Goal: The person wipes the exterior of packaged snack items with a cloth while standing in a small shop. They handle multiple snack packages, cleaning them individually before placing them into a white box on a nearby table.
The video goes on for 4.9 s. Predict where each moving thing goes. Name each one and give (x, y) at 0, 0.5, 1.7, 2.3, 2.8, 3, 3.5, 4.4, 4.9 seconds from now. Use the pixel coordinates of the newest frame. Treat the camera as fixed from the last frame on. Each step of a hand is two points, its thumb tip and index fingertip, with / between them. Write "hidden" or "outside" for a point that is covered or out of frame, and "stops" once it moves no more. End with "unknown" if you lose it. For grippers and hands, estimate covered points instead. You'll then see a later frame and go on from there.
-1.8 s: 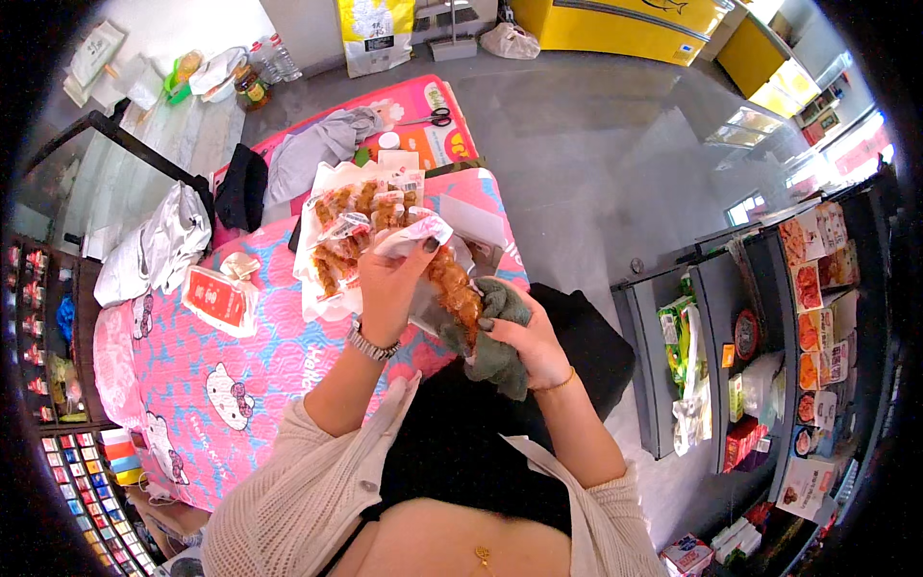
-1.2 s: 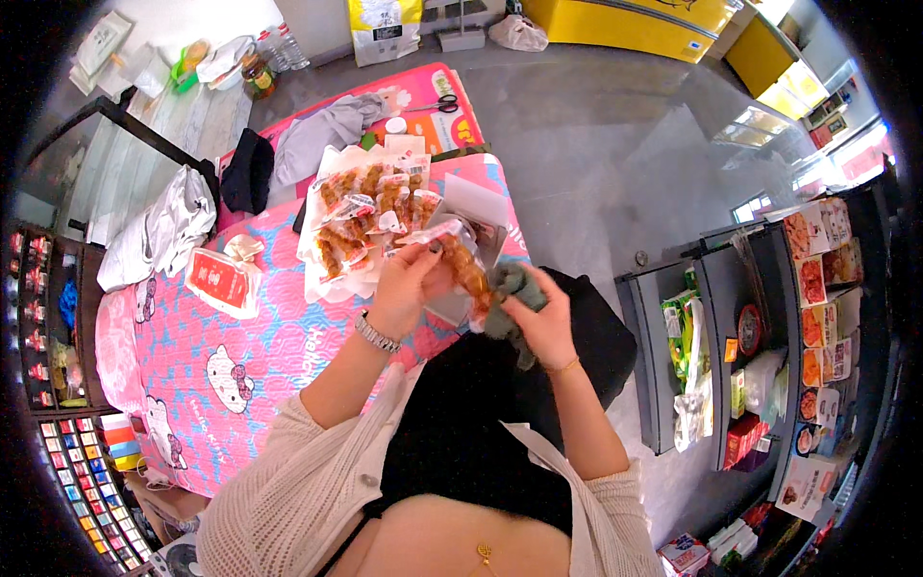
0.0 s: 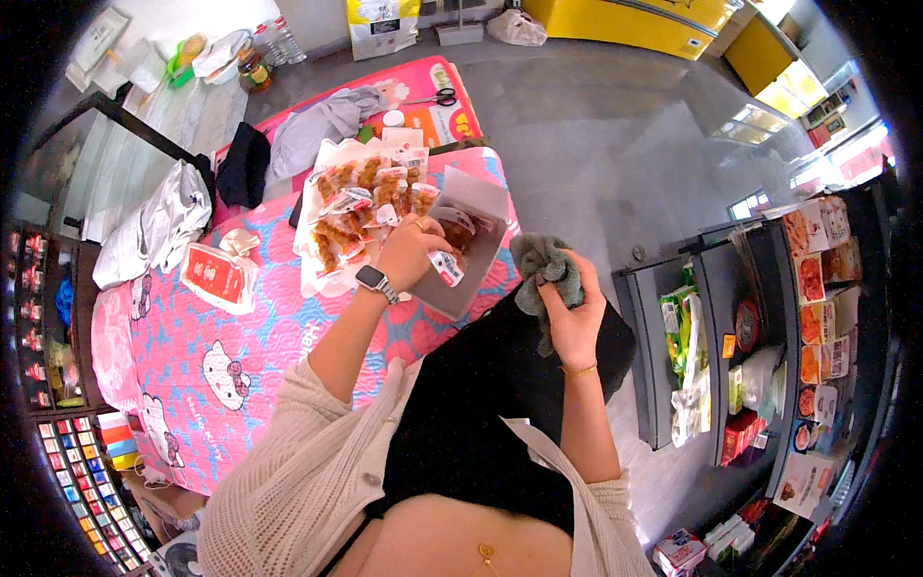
gray-green cloth: (545, 276) (551, 280) outside outside (665, 50) (740, 115) (664, 58) (697, 47) (679, 67)
clear packet of brown meat snack: (387, 190) (389, 187) outside (720, 18) (808, 168) (791, 200) outside outside outside
left hand: (432, 250)/(446, 251) (402, 199)/(391, 186) (636, 34)/(585, 1) (728, 100)/(639, 36) (763, 198)/(656, 143) (746, 208)/(630, 161) (794, 100)/(680, 4) unknown
right hand: (544, 285)/(558, 255) (551, 290)/(566, 262) (686, 12)/outside (713, 52)/(692, 2) (694, 93)/(676, 48) (756, 151)/(776, 141) outside outside outside

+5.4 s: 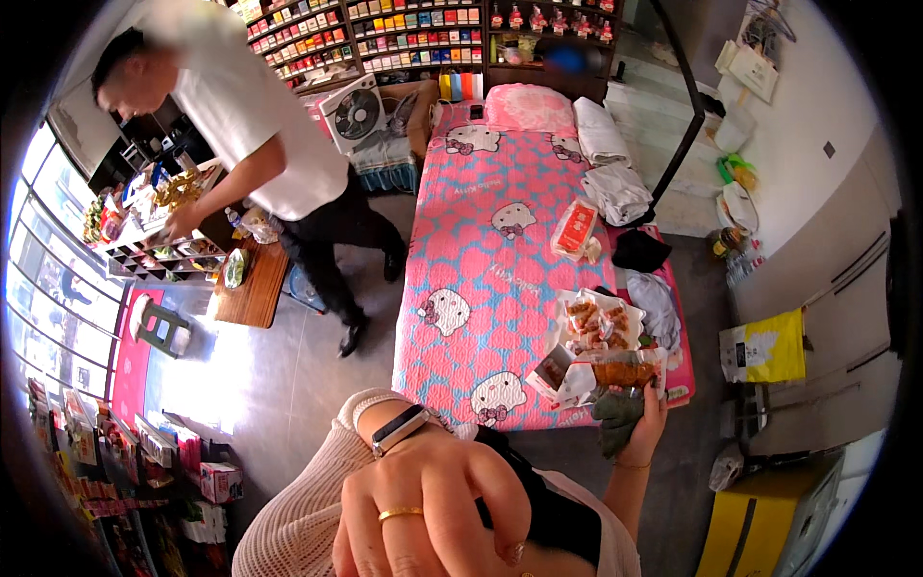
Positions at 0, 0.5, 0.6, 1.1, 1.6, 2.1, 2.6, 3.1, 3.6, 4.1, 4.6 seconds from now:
gray-green cloth: (616, 418) (618, 424) (616, 424) (606, 442) (529, 448) (325, 395) (220, 354) (217, 299) (266, 201) (293, 175) (299, 120)
clear packet of brown meat snack: (620, 374) (624, 379) (622, 379) (621, 387) (534, 393) (320, 358) (220, 336) (225, 305) (269, 219) (299, 164) (311, 115)
left hand: outside outside outside (510, 486)/(544, 459) (511, 450)/(512, 385) (311, 371)/(330, 353) (213, 349)/(232, 337) (216, 315)/(233, 305) (257, 220)/(277, 215) (289, 170)/(305, 167) (302, 118)/(316, 116)
right hand: (653, 385)/(647, 373) (656, 390)/(652, 375) (652, 391)/(651, 375) (632, 400)/(629, 381) (549, 415)/(551, 388) (328, 409)/(313, 392) (225, 374)/(213, 359) (220, 314)/(210, 301) (268, 214)/(260, 202) (292, 187)/(285, 175) (297, 129)/(294, 118)

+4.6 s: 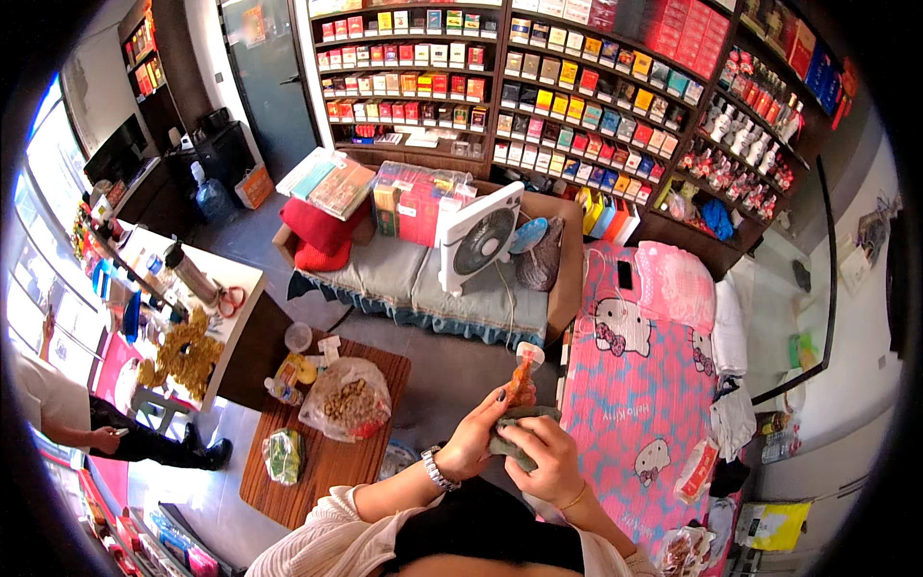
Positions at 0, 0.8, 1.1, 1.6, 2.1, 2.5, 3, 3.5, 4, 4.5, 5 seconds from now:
gray-green cloth: (519, 436) (507, 342) (514, 371) (561, 429) (562, 552) outside outside outside hidden hidden hidden
clear packet of brown meat snack: (519, 387) (500, 331) (517, 336) (578, 393) (605, 514) outside outside hidden hidden hidden hidden
left hand: (504, 397)/(524, 384) (487, 348)/(498, 326) (501, 342)/(520, 327) (565, 395)/(583, 383) (599, 511)/(615, 504) outside outside unknown
right hand: (512, 456)/(510, 429) (513, 359)/(514, 331) (517, 383)/(522, 354) (563, 441)/(574, 421) (562, 560)/(579, 546) outside outside unknown

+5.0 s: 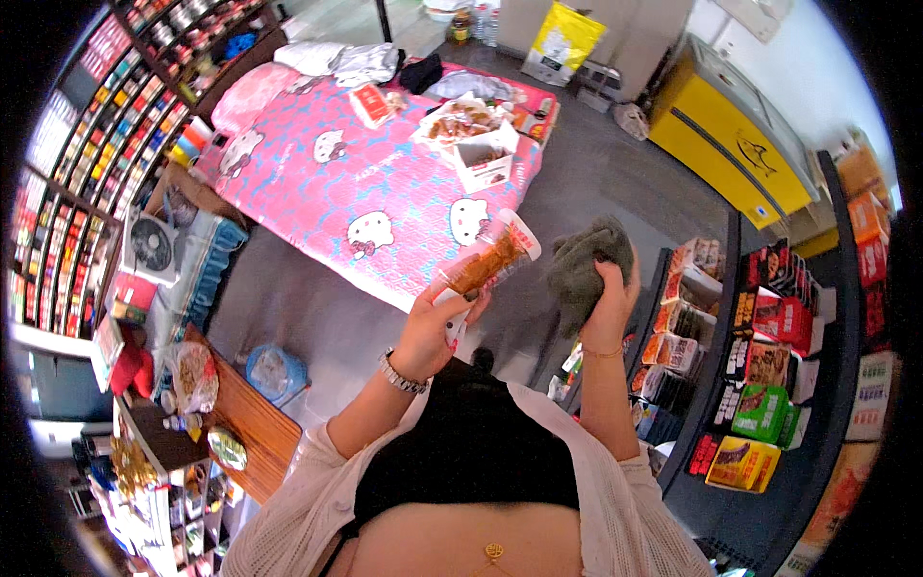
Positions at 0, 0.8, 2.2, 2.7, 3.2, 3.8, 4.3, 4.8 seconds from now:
gray-green cloth: (584, 270) (432, 310) (353, 241) (410, 236) (511, 161) (493, 170) (512, 150) (527, 141)
clear packet of brown meat snack: (483, 265) (442, 258) (347, 274) (387, 270) (476, 200) (478, 219) (493, 200) (505, 187)
left hand: (472, 303)/(478, 261) (443, 321)/(431, 257) (360, 323)/(342, 261) (390, 314)/(384, 252) (480, 246)/(469, 191) (500, 257)/(466, 205) (510, 238)/(481, 186) (519, 232)/(498, 176)
right hand: (588, 259)/(597, 236) (460, 309)/(435, 285) (370, 254)/(341, 236) (422, 256)/(403, 229) (521, 180)/(510, 150) (511, 182)/(489, 159) (526, 161)/(510, 138) (538, 154)/(528, 128)

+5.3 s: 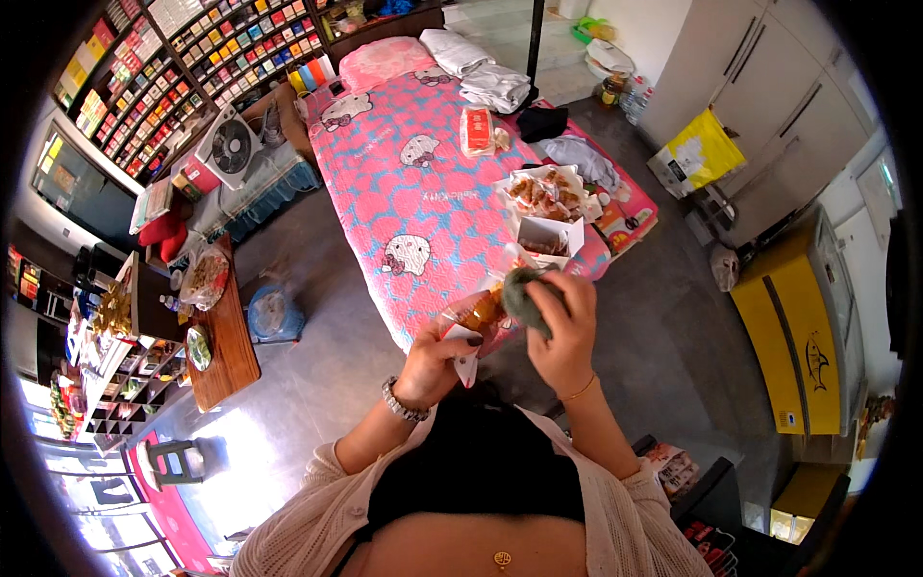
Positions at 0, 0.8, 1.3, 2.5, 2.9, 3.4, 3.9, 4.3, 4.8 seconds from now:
gray-green cloth: (525, 296) (653, 313) (698, 292) (548, 260) (533, 258) (522, 264) (533, 278) stops
clear packet of brown meat snack: (480, 312) (511, 230) (563, 182) (544, 257) (552, 261) (540, 260) (545, 251) stops
left hand: (475, 348)/(486, 293) (498, 233)/(511, 234) (566, 186)/(565, 184) (541, 247)/(549, 250) (562, 257)/(566, 258) (551, 259)/(552, 266) (552, 242)/(556, 241) (550, 239)/(552, 240) (554, 200)/(565, 195)
right hand: (537, 317)/(533, 285) (648, 323)/(662, 300) (693, 300)/(706, 285) (548, 259)/(562, 255) (535, 258)/(549, 255) (524, 266)/(539, 263) (534, 279)/(549, 277) (537, 274)/(551, 271) (547, 276)/(560, 274)

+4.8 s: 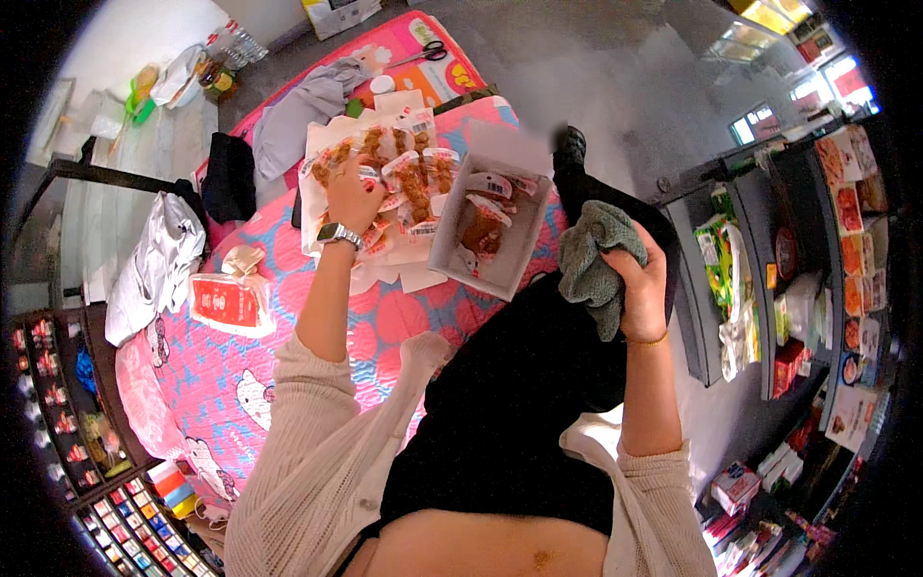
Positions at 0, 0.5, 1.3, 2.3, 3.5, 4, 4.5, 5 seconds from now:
gray-green cloth: (597, 264) (585, 263) (465, 239) (551, 255) (603, 200) (587, 207) (580, 205) (575, 194)
clear packet of brown meat snack: (371, 149) (371, 149) (469, 185) (512, 231) (464, 216) (481, 244) stops
clear packet of brown meat snack: (320, 172) (320, 172) (320, 172) (320, 172) (320, 172) (320, 172) (320, 175) (388, 182)
left hand: (375, 178)/(369, 155) (367, 172)/(365, 164) (406, 226)/(414, 199) (484, 303)/(495, 287) (449, 219)/(449, 190) (366, 185)/(351, 156) (329, 181)/(314, 170) (345, 211)/(351, 193)
right hand: (604, 248)/(599, 215) (591, 250)/(586, 221) (473, 261)/(458, 230) (555, 204)/(526, 187) (611, 182)/(606, 160) (601, 190)/(591, 168) (596, 189)/(585, 164) (578, 195)/(589, 154)

